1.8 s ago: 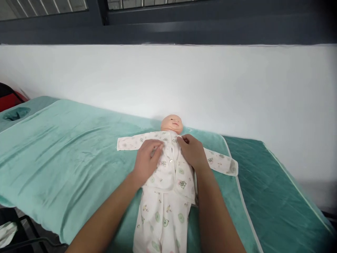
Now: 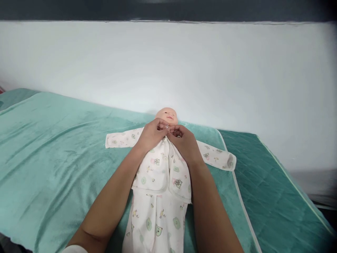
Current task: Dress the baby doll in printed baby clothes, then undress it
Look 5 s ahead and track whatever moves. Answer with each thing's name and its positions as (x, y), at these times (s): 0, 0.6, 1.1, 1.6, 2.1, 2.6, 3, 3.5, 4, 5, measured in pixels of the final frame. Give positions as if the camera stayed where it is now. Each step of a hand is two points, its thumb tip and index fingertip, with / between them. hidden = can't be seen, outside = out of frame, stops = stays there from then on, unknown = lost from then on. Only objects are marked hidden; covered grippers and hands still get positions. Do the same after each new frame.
left hand: (170, 129)/(169, 126) (164, 130)/(168, 128) (162, 130)/(169, 129) (161, 129)/(170, 129) (165, 141)/(167, 142) (164, 143)/(164, 143) (164, 143)/(166, 143) (162, 144)/(165, 145) (164, 144)/(165, 147) (163, 144)/(167, 140)
right hand: (167, 132)/(168, 131) (168, 134)/(170, 131) (173, 134)/(169, 134) (173, 133)/(167, 132) (173, 142)/(172, 140) (171, 146)/(171, 149) (170, 143)/(169, 144) (165, 146)/(167, 143) (163, 150)/(166, 146) (174, 149)/(168, 145)

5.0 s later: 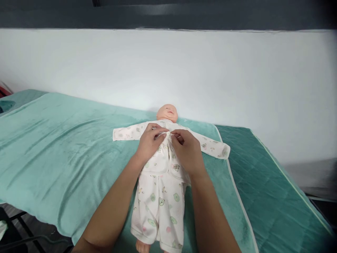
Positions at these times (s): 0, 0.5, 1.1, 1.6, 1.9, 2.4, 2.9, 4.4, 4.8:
left hand: (165, 134)/(169, 131) (167, 142)/(166, 145) (168, 147)/(165, 149) (167, 143)/(164, 145) (168, 145)/(165, 146) (166, 146)/(165, 145) (161, 148)/(164, 145) (165, 141)/(171, 132) (166, 134)/(172, 125)
right hand: (175, 137)/(170, 135) (170, 152)/(180, 157) (172, 143)/(177, 153) (167, 142)/(171, 152) (168, 140)/(171, 152) (166, 138)/(169, 147) (165, 138)/(168, 147) (193, 140)/(195, 134) (199, 144)/(206, 139)

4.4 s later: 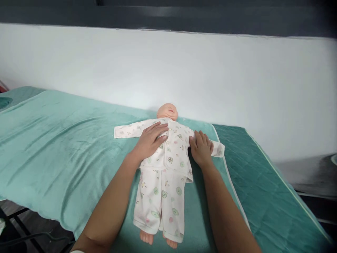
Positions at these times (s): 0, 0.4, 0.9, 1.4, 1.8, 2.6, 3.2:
left hand: (167, 137)/(172, 130) (168, 132)/(173, 123) (168, 129)/(172, 122) (136, 140)/(134, 130) (121, 148)/(117, 139) (134, 225)/(134, 220) (131, 232)/(132, 233)
right hand: (192, 138)/(194, 132) (198, 141)/(204, 137) (202, 139)/(207, 136) (200, 155)/(209, 148) (205, 197)/(214, 184) outside/(186, 252) (160, 249)/(158, 244)

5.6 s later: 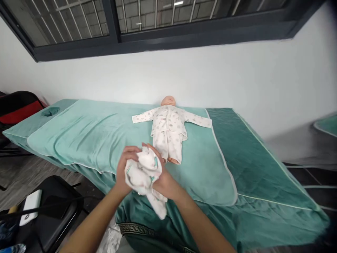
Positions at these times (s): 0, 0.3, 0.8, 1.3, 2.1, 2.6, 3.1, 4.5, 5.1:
white garment with teal prints: (145, 176) (178, 170) (188, 155) (203, 143) (214, 133) stops
left hand: (142, 164)/(136, 161) (173, 161)/(172, 151) (183, 181)/(180, 157) (162, 152)/(164, 146) (170, 105)/(173, 105) (170, 107)/(170, 107) (167, 107)/(170, 106) (166, 108)/(173, 107) (167, 111)/(171, 110)
right hand: (142, 178)/(151, 146) (170, 157)/(172, 145) unknown

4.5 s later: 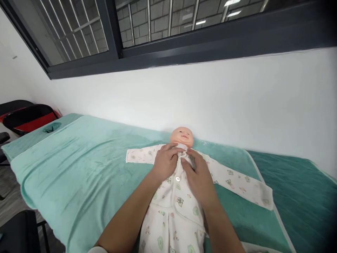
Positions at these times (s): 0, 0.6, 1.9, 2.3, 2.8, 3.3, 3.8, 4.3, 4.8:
left hand: (175, 153)/(186, 152) (175, 162)/(183, 161) (174, 161)/(182, 159) (174, 162)/(181, 161) (174, 163)/(182, 160) (175, 162)/(183, 159) (174, 162)/(185, 161) (179, 176)/(178, 179) (177, 176)/(176, 179)
right hand: (184, 158)/(185, 151) (182, 165)/(184, 167) (185, 174)/(179, 162) (183, 174)/(177, 162) (182, 175)/(176, 163) (187, 175)/(180, 165) (183, 174)/(179, 162) (181, 178)/(181, 180) (179, 179)/(180, 181)

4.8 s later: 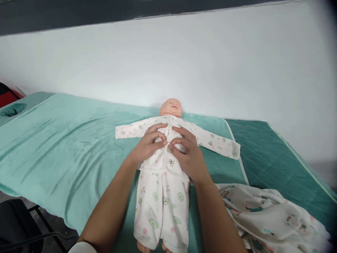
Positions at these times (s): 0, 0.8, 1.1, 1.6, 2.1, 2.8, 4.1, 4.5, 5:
white printed baby jacket: (168, 145) (168, 143) (168, 144) (194, 143) (196, 153) (144, 138) (144, 142) (147, 142) (143, 148)
baby doll: (165, 159) (165, 159) (165, 159) (165, 159) (165, 159) (165, 159) (169, 153) (174, 149) (167, 152)
left hand: (168, 142)/(167, 145) (172, 146)/(170, 143) (172, 145)/(167, 145) (138, 124)/(137, 124) (148, 123)/(151, 119) (137, 124)/(144, 121) (134, 124)/(140, 118) (133, 128)/(139, 123) (142, 127)/(144, 122)
right hand: (170, 145)/(170, 147) (171, 143)/(169, 146) (171, 143)/(172, 145) (204, 135)/(206, 132) (187, 124)/(185, 119) (189, 135)/(182, 124) (148, 125)/(144, 123) (156, 117)/(153, 118) (151, 122)/(149, 119)

